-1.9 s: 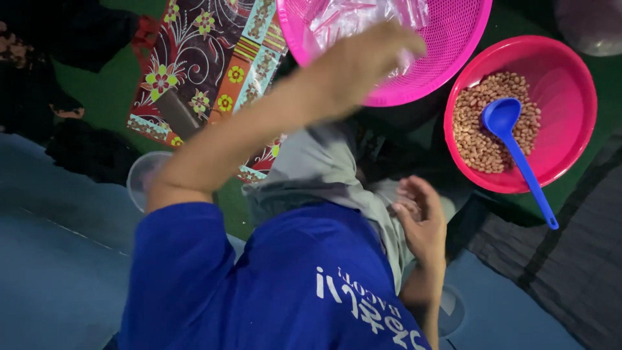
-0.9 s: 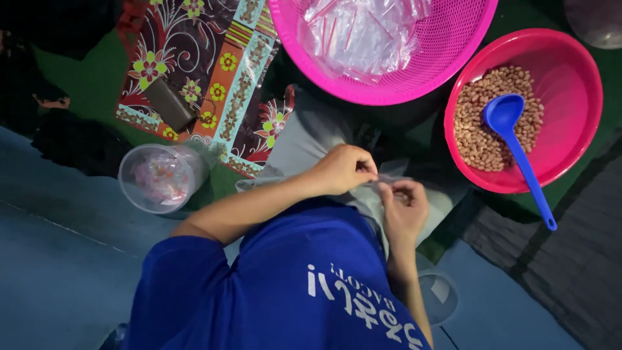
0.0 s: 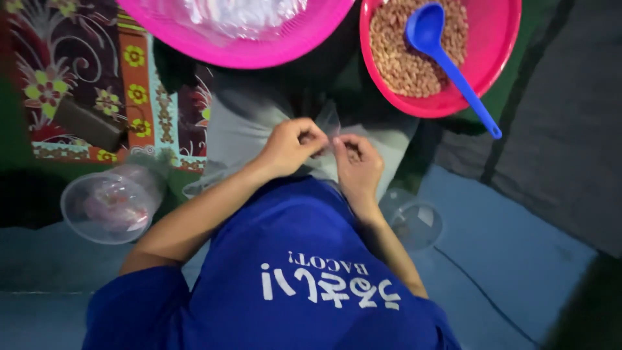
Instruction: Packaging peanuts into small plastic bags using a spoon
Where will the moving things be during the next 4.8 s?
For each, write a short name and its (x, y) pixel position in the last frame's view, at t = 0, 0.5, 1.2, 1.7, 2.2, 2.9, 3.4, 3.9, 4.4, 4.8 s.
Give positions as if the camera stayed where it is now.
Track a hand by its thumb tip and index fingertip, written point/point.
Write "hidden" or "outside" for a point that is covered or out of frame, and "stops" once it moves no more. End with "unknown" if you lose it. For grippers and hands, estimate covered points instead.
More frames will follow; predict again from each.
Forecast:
blue plastic spoon: (447, 64) (447, 64) (486, 89) (480, 76) (540, 82) (509, 69) (461, 70) (451, 70) stops
small clear zip bag: (328, 124) (329, 138) (355, 125) (371, 48) (391, 31) (413, 13) (424, 67) (387, 151) (346, 152) (350, 138)
left hand: (325, 145)/(327, 142) (322, 152)/(318, 155) (349, 137)/(351, 126) (358, 46)/(341, 48) unknown
right hand: (336, 140)/(340, 138) (338, 150)/(341, 149) (496, 116)/(506, 100) (480, 95)/(477, 78) (558, 125)/(549, 107) (494, 142)/(498, 125) (492, 121)/(490, 103) (424, 155)/(468, 149) (354, 153)/(356, 150) (358, 145)/(357, 145)

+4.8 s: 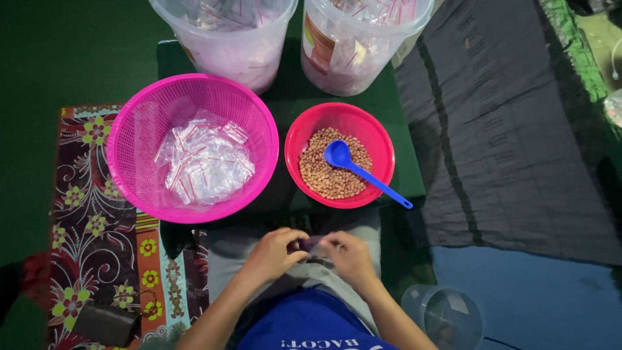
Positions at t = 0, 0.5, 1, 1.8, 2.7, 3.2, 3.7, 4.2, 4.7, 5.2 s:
small clear zip bag: (313, 244) (521, 197) hidden hidden hidden hidden hidden hidden hidden hidden
small clear zip bag: hidden hidden hidden hidden hidden (300, 256) (301, 248) (293, 245) (301, 261) (305, 261)
left hand: (305, 255)/(307, 245) (267, 260)/(260, 243) (275, 284)/(274, 261) (186, 141)/(200, 132) (183, 126)/(173, 140) (290, 261)/(304, 241) (288, 250)/(290, 246) (302, 263)/(299, 261) (300, 260)/(299, 261) (295, 275)/(298, 271)
right hand: (321, 247)/(320, 247) (505, 195)/(507, 200) (370, 89)/(381, 87) (321, 276)/(319, 268) (314, 274)/(311, 267) (299, 271)/(309, 231) (309, 248)/(315, 236) (303, 259)/(309, 255) (308, 258)/(312, 255) (313, 267)/(315, 263)

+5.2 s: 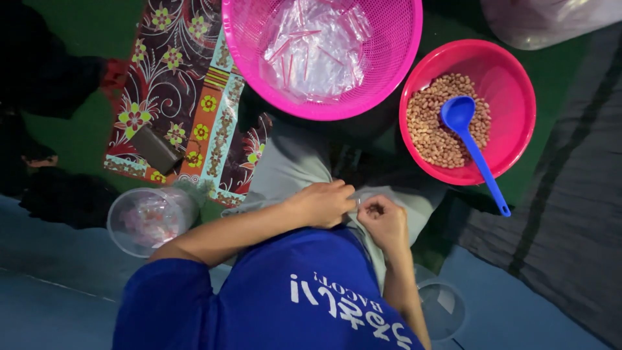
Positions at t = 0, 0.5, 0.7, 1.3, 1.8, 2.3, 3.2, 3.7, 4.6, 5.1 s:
blue plastic spoon: (472, 149) (472, 149) (477, 147) (459, 133) (482, 162) (532, 158) (517, 147) (474, 158) (471, 142) (471, 142)
small clear zip bag: (358, 199) (365, 190) (370, 190) (372, 154) (428, 107) (439, 105) (433, 105) (445, 136) (366, 201) (398, 204)
left hand: (342, 206)/(347, 205) (357, 202)/(350, 203) (362, 198)/(353, 197) (355, 166)/(359, 161) (419, 110)/(415, 108) (427, 102)/(420, 100) (430, 109)/(419, 102) (437, 139)/(434, 132) (364, 202)/(364, 200) (357, 188)/(360, 166)
right hand: (361, 208)/(365, 206) (465, 210)/(486, 207) (500, 193)/(513, 188) (478, 173)/(476, 157) (527, 202)/(514, 187) (575, 223)/(569, 198) (543, 206)/(538, 186) (505, 202)/(506, 189) (369, 204)/(371, 203) (405, 212)/(406, 210)

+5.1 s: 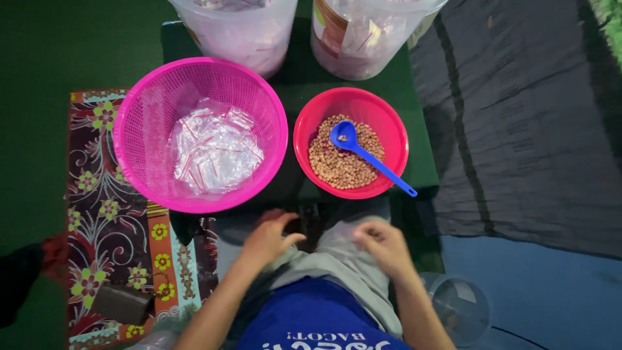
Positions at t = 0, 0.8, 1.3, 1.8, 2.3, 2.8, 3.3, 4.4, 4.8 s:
small clear zip bag: hidden hidden hidden hidden hidden (222, 155) (320, 225) (313, 215) (315, 224)
left hand: (305, 239)/(300, 219) (277, 234)/(269, 222) (253, 218)/(247, 219) (184, 157)/(191, 152) (188, 141)/(190, 146) (214, 171)/(208, 167) (300, 239)/(300, 241) (315, 241)/(318, 241) (321, 243)/(319, 244)
right hand: (353, 236)/(354, 234) (417, 45)/(433, 19) (316, 263)/(315, 262) (322, 260)/(320, 256) (318, 261)/(314, 257) (314, 262)/(312, 261) (321, 255)/(325, 236) (324, 233)/(328, 230) (327, 233)/(329, 234)

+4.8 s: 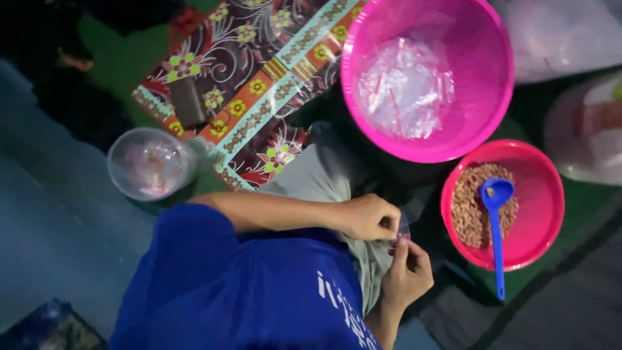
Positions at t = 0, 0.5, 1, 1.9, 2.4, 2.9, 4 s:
blue plastic spoon: (496, 230) (496, 230) (496, 230) (500, 214) (480, 236) (553, 268) (517, 247)
small clear zip bag: (404, 224) (384, 216) (397, 227) (451, 172) (475, 180) (496, 181) (487, 188)
left hand: (393, 241)/(390, 239) (364, 235)/(378, 240) (391, 232)/(383, 228) (440, 174)/(437, 166) (471, 175)/(470, 165) (486, 178)/(508, 170) (483, 186)/(499, 181)
right hand: (406, 239)/(403, 241) (388, 246)/(389, 247) (459, 283)/(481, 291) (511, 257)/(509, 243) (511, 288)/(501, 272) outside/(576, 331) (543, 317)/(544, 302)

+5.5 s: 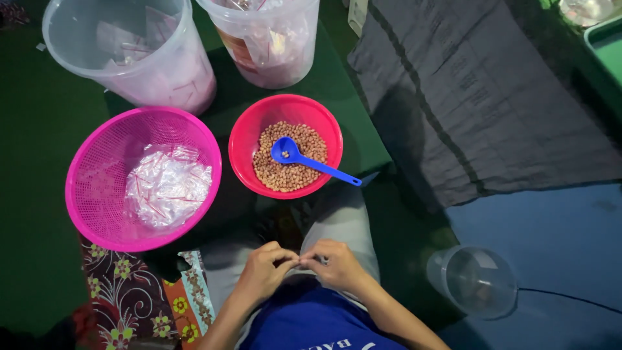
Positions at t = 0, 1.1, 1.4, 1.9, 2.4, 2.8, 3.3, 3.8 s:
small clear zip bag: hidden hidden hidden hidden (220, 207) (255, 244) (281, 231) (259, 239)
left hand: (296, 261)/(300, 260) (164, 203)/(160, 188) (156, 185)/(148, 168) (154, 168)/(160, 173) (222, 227)/(221, 227) (255, 254)/(247, 236) (259, 247)/(253, 237) (242, 238)/(245, 224)
right hand: (301, 262)/(303, 263) (265, 176)/(259, 161) (284, 275)/(285, 272) (275, 271)/(273, 268) (239, 244)/(245, 203) (265, 237)/(263, 234) (293, 227)/(291, 226) (320, 219)/(316, 236)

